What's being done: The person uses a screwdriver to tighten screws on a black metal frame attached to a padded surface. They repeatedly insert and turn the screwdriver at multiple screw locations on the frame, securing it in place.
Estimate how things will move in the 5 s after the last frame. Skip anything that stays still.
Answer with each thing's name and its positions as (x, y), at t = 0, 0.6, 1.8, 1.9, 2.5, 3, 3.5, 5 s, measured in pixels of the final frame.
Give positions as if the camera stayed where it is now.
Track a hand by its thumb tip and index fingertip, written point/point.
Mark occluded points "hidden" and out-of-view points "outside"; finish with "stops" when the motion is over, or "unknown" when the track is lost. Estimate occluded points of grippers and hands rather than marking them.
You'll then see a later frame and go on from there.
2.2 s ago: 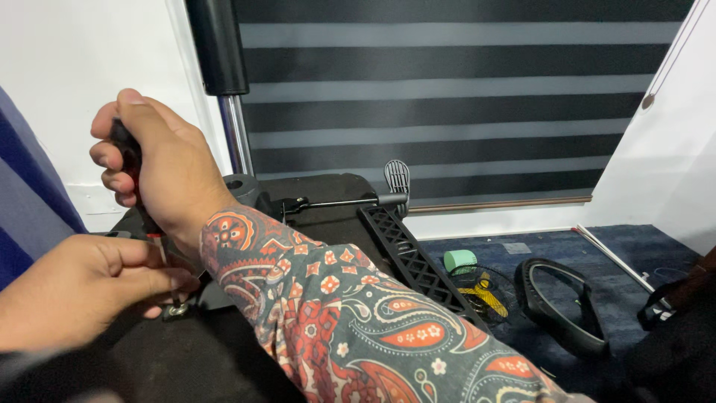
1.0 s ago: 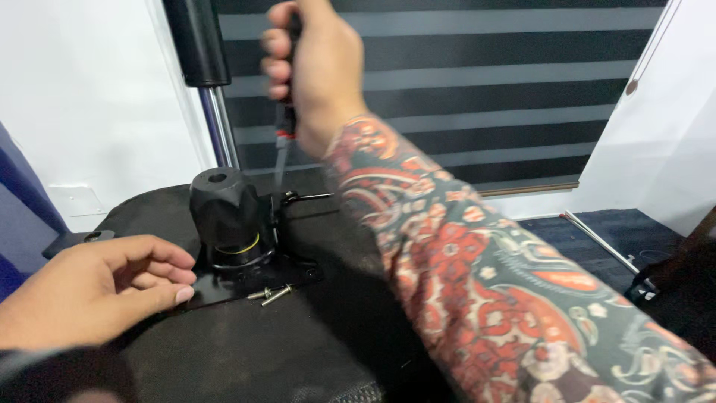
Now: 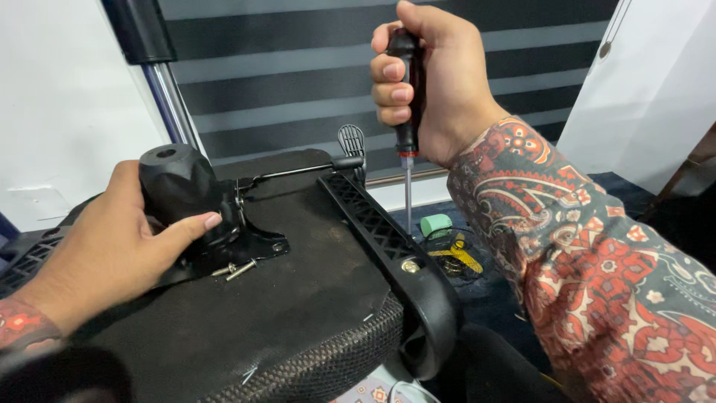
black and red screwdriver: (407, 132) (401, 129) (412, 138) (412, 139) (410, 142) (407, 144) (406, 155) (385, 152)
black office chair: (246, 280) (244, 267) (250, 264) (250, 265) (250, 265) (251, 267) (255, 266) (242, 264)
left hand: (210, 224)/(146, 201) (210, 214)/(154, 181) (210, 212)/(164, 173) (210, 213)/(163, 175) (211, 211)/(166, 174) (212, 211)/(166, 171) (212, 194)/(168, 125) (197, 221)/(138, 161)
right hand: (406, 6)/(387, 44) (410, 3)/(391, 42) (421, 15)/(402, 54) (427, 12)/(404, 47) (426, 16)/(404, 52) (420, 16)/(397, 53) (422, 30)/(399, 59) (384, 8)/(375, 44)

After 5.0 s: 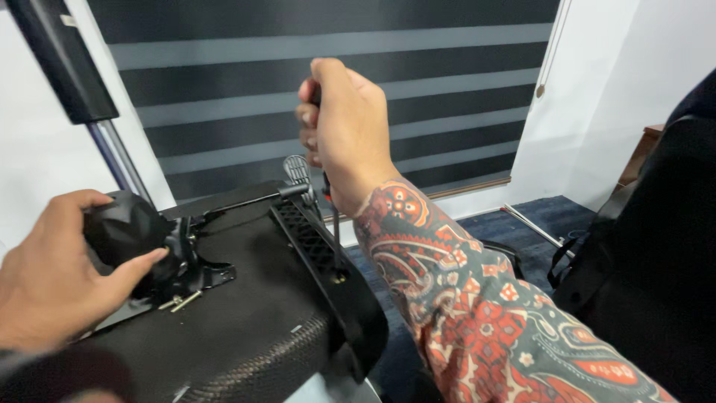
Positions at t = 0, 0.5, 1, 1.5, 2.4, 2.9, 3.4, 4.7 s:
black and red screwdriver: (328, 188) (318, 162) (315, 125) (287, 153) (287, 182) (296, 219) (312, 229) (316, 211)
black office chair: (201, 300) (194, 291) (175, 277) (187, 280) (170, 295) (179, 300) (185, 307) (205, 298)
left hand: (155, 260)/(94, 203) (143, 248)/(80, 203) (119, 244)/(53, 196) (127, 251)/(64, 203) (111, 258)/(50, 208) (118, 268)/(68, 214) (125, 270)/(69, 223) (147, 257)/(107, 209)
right hand: (316, 67)/(311, 97) (317, 44)/(308, 73) outside/(317, 36) (262, 5)/(256, 56) (278, 61)/(269, 107) (270, 63)/(260, 116) (291, 72)/(279, 124) (302, 99)/(294, 139)

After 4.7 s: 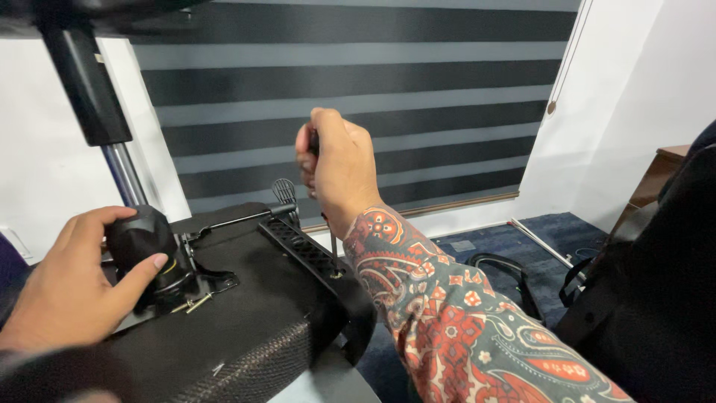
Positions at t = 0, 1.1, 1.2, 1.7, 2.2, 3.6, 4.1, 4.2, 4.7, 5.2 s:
black and red screwdriver: (328, 222) (342, 212) (348, 208) (349, 195) (330, 217) (341, 210) (354, 193) (349, 191) (340, 200) (294, 195)
left hand: (159, 262)/(121, 213) (164, 258)/(112, 232) (163, 257)/(115, 229) (159, 254)/(110, 228) (167, 256)/(115, 227) (169, 259)/(115, 229) (168, 254)/(113, 226) (166, 255)/(113, 225) (170, 252)/(118, 226) (160, 275)/(128, 230)
right hand: (318, 112)/(309, 150) (361, 113)/(342, 151) (369, 117)/(351, 151) (363, 99)/(345, 133) (338, 116)/(322, 157) (354, 123)/(336, 161) (370, 106)/(350, 137) (364, 103)/(343, 128) (349, 110)/(331, 134) (289, 102)/(291, 128)

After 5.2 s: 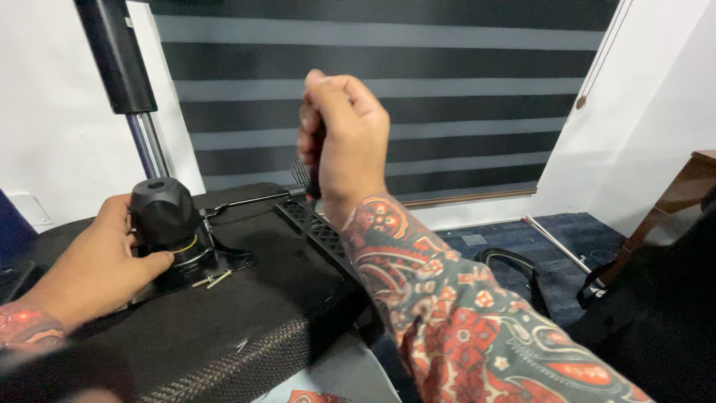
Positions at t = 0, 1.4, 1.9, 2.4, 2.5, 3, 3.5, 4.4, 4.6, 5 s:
black and red screwdriver: (314, 179) (158, 254) (94, 247) (118, 250) (119, 248) (144, 241) (154, 215) (52, 207) (51, 203) (26, 201)
black office chair: (230, 284) (149, 314) (149, 314) (154, 320) (157, 315) (194, 303) (203, 230) stops
left hand: (171, 253)/(140, 205) (90, 287)/(96, 268) outside outside/(5, 314) outside/(11, 314) (24, 261)/(60, 275) (28, 213)/(68, 244) (20, 228)/(57, 262) (17, 229)/(57, 264) (8, 238)/(51, 271)
right hand: (316, 79)/(315, 107) (213, 161)/(204, 182) (120, 138)/(136, 158) (152, 139)/(163, 160) (157, 139)/(163, 165) (173, 143)/(202, 178) (187, 117)/(199, 149) (33, 77)/(90, 103) (27, 74)/(84, 105) outside/(23, 98)

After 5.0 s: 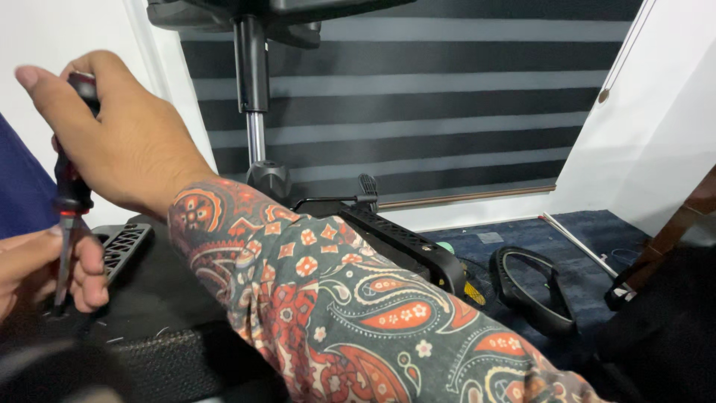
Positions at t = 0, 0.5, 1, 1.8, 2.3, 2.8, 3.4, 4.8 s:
black and red screwdriver: (72, 195) (86, 191) (69, 199) (51, 202) (9, 206) (34, 227) (36, 215) (243, 145)
black office chair: (179, 297) (179, 297) (179, 297) (179, 297) (179, 297) (179, 297) (179, 297) (214, 278)
left hand: (56, 233)/(92, 264) (63, 232)/(105, 264) (112, 293)/(124, 270) (39, 238)/(105, 278) (58, 248)/(94, 290) (81, 259)/(101, 287) (52, 258)/(87, 292) (95, 306)/(57, 306)
right hand: (31, 84)/(69, 100) (55, 81)/(69, 92) outside/(19, 99) (20, 37)/(14, 92) outside (46, 51)/(22, 85) (56, 78)/(41, 110) (210, 177)/(226, 170)

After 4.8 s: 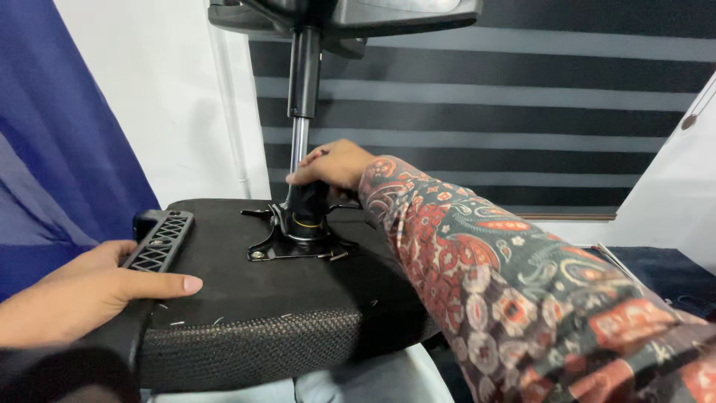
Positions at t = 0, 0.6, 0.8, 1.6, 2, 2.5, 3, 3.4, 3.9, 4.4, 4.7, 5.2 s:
black and red screwdriver: (320, 154) (307, 172) (297, 176) (228, 84) (189, 109) (137, 123) (130, 138) (161, 128) (131, 129) (139, 131) (134, 134) (134, 150)
black office chair: (285, 269) (282, 291) (274, 297) (188, 306) stops
left hand: (194, 280)/(162, 276) (132, 332)/(120, 274) (134, 337)/(132, 273) (141, 309)/(146, 263) (133, 310)/(147, 256) (110, 311)/(124, 253) (120, 277)/(114, 243) (124, 270)/(123, 240) (128, 264)/(146, 225) (123, 230)/(138, 222) (124, 215)/(141, 213) (126, 213)/(131, 211)
right hand: (291, 180)/(302, 176) (273, 209)/(301, 186) (267, 216)/(296, 192) (195, 100)/(230, 98) (145, 98)/(154, 118) (80, 110)/(107, 139) (88, 122)/(112, 160) (132, 110)/(130, 143) (93, 112)/(112, 141) (102, 117)/(124, 141) (91, 111)/(118, 138) (103, 166)/(130, 177)

